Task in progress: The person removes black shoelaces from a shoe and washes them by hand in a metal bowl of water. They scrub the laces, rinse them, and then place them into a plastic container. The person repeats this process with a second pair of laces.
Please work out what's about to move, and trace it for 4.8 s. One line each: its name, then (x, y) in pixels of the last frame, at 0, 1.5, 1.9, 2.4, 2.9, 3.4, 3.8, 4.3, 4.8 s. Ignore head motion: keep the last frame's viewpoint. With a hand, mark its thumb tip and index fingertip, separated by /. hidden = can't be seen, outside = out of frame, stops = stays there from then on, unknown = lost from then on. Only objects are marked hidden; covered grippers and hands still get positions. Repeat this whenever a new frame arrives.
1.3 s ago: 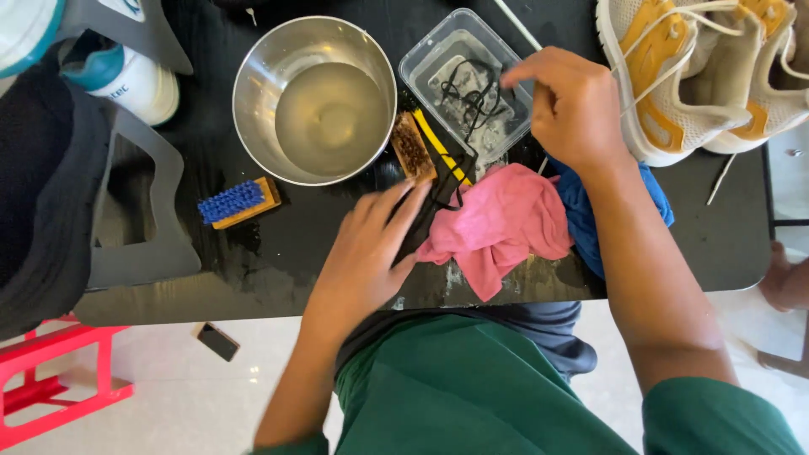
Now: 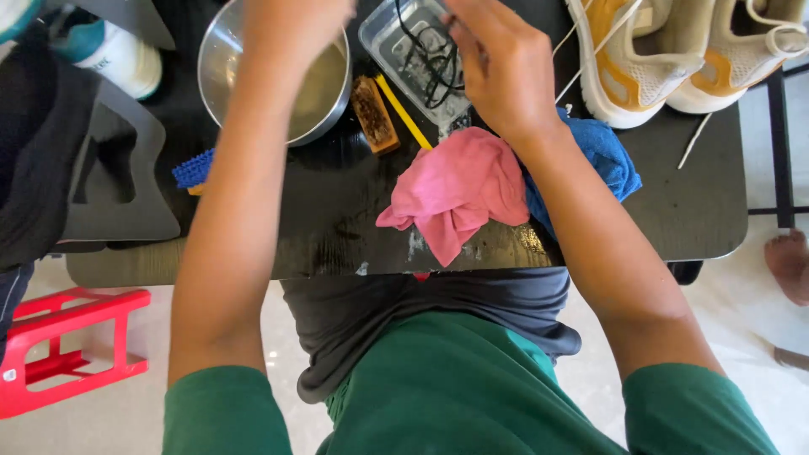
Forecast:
black shoelaces: (432, 61) (421, 23) (402, 19) (431, 60) (429, 6) outside (409, 37) (420, 56) (405, 18)
left hand: outside/(391, 5) (440, 127)/(444, 108) (438, 132)/(440, 127) (430, 128)/(434, 129) (433, 135)/(438, 132) (433, 130)/(433, 130) (430, 133)/(435, 132) (430, 127)/(432, 132) (448, 153)/(444, 133)
right hand: (460, 27)/outside (459, 12)/(464, 10) (426, 35)/outside (465, 78)/(448, 54) outside outside (426, 40)/(421, 6) (443, 74)/(435, 63) (433, 18)/(406, 1)

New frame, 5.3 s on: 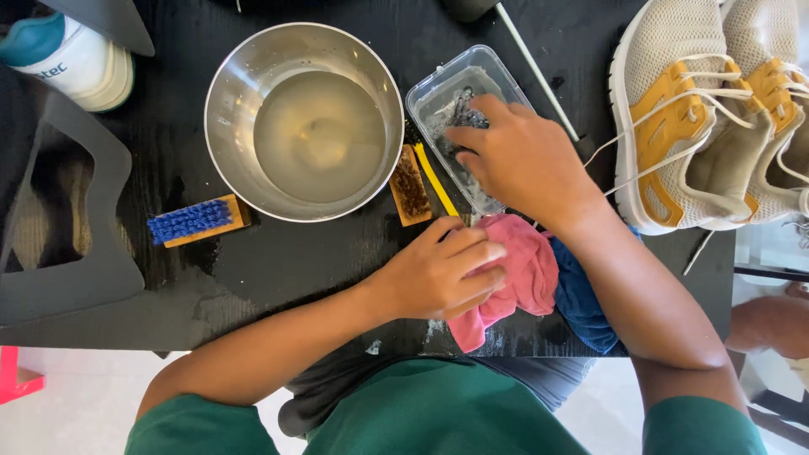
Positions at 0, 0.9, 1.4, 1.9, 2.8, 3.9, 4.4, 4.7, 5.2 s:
black shoelaces: (468, 116) (495, 143) (572, 99) (298, 129) (322, 159) (306, 155) (319, 169) (312, 168) (278, 118)
left hand: (503, 284)/(502, 274) (501, 328)/(509, 303) (273, 256)/(309, 225) (221, 117)/(216, 132) (295, 141)/(276, 161) (242, 101)/(258, 63) (259, 106)/(278, 81) (261, 123)/(285, 99) (256, 94)/(262, 89)
right hand: (461, 154)/(458, 140) (500, 138)/(498, 141) (568, 37)/(589, 38) (310, 72)/(340, 110) (358, 148)/(353, 156) (318, 142)/(305, 144) (340, 161)/(316, 130) (332, 155)/(321, 168) (267, 71)/(238, 69)

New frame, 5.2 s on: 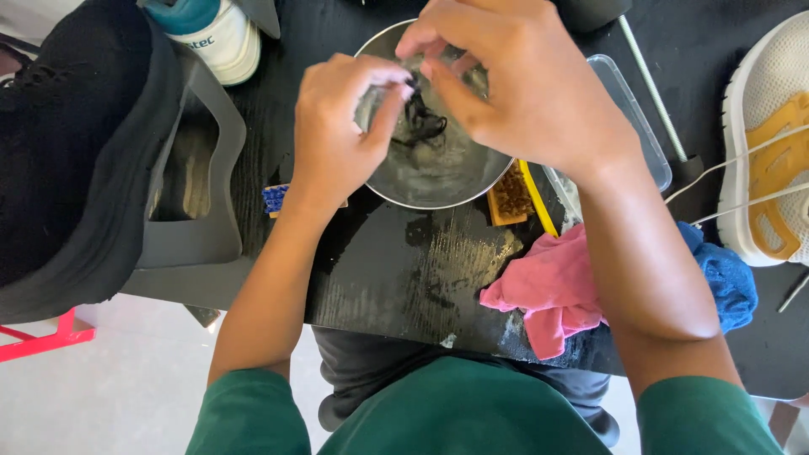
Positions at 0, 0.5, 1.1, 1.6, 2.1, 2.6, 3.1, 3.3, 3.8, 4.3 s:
black shoelaces: (421, 111) (410, 134) (415, 57) (395, 77) (416, 89) (415, 108) (413, 123) (404, 143) (446, 103) (438, 65)
left hand: (400, 87)/(406, 83) (380, 86)/(389, 79) (386, 85)/(367, 110) (374, 112)/(371, 116) (449, 107)/(403, 78) (382, 101)/(373, 120) (379, 90)/(364, 122) (384, 87)/(368, 126) (424, 115)/(407, 87) (416, 90)/(403, 102)
right hand: (431, 66)/(408, 62) (432, 143)/(423, 133) (458, 49)/(439, 42) (442, 57)/(410, 55) (399, 21)/(386, 54) (414, 20)/(478, 83) (436, 111)/(415, 83) (424, 160)/(395, 123) (439, 116)/(428, 117) (465, 52)/(465, 35)

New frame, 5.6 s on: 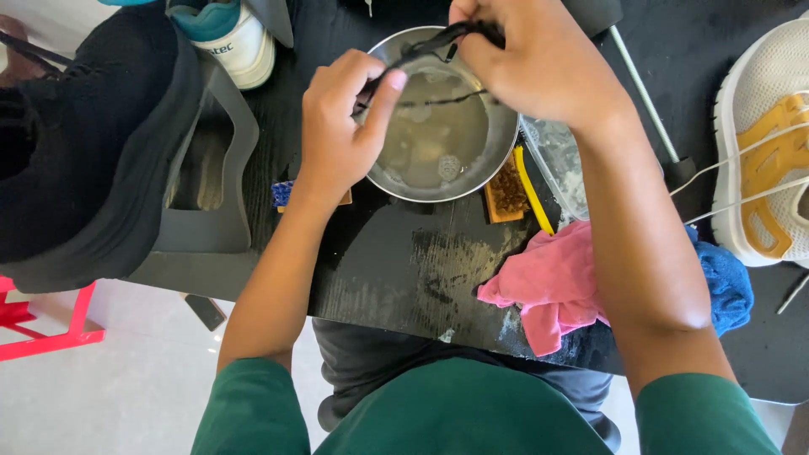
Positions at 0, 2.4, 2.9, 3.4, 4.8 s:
black shoelaces: (423, 53) (482, 91) (427, 136) (424, 147) (420, 54)
left hand: (392, 73)/(379, 95) (396, 120)/(377, 123) (389, 135)/(418, 91) (399, 135)/(409, 120) (320, 57)/(325, 96)

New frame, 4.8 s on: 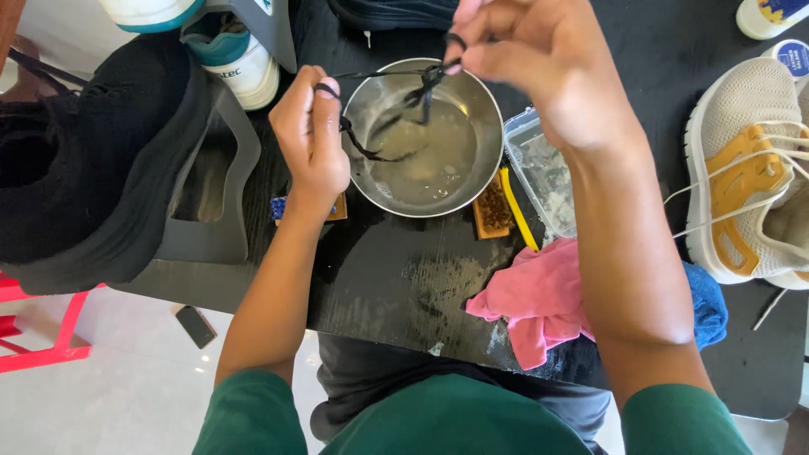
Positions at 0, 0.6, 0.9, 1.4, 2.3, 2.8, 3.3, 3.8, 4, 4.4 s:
black shoelaces: (411, 88) (369, 142) (388, 130) (399, 59) (402, 52) (418, 114) (380, 165) (376, 257) (365, 279) (340, 275)
left hand: (323, 89)/(326, 122) (294, 96)/(303, 114) (368, 112)/(379, 118) (356, 100)/(360, 119) (355, 83)/(365, 109) (380, 149)/(378, 142) (357, 268)/(365, 280) (276, 257)/(285, 256) (265, 280)/(285, 261) (282, 274)/(266, 291)
right hand: (468, 56)/(468, 18) (495, 104)/(460, 98) (379, 162)/(363, 110) (437, 40)/(425, 54) (643, 5)/(602, 50) (476, 76)/(491, 61) (477, 117)/(504, 125) (452, 250)/(443, 256) (472, 292)/(460, 273) (377, 252)/(393, 242)

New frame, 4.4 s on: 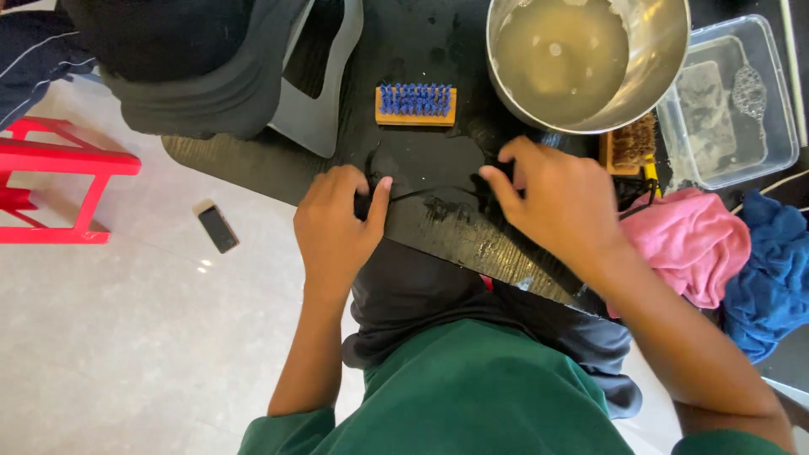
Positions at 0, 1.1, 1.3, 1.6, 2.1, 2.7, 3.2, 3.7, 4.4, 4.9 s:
black shoelaces: (449, 193) (560, 202) (558, 200) (560, 202) (558, 191) (553, 205) (561, 199) (495, 180) (507, 191) (505, 197)
left hand: (387, 181)/(365, 197) (489, 176)/(489, 176) (486, 177)/(487, 182) (486, 177)/(481, 180) (498, 189)/(489, 177) (495, 196)/(501, 193) (482, 190)/(486, 191) (194, 227)/(213, 241) (220, 213)/(234, 234) (186, 214)/(207, 241)
right hand: (489, 175)/(508, 168) (506, 177)/(499, 176) (504, 178)/(498, 176) (503, 181)/(497, 179) (505, 187)/(490, 196) (506, 195)/(507, 220) (505, 201)/(497, 226) (548, 194)/(557, 185) (690, 179)/(677, 167) (685, 164)/(686, 158)

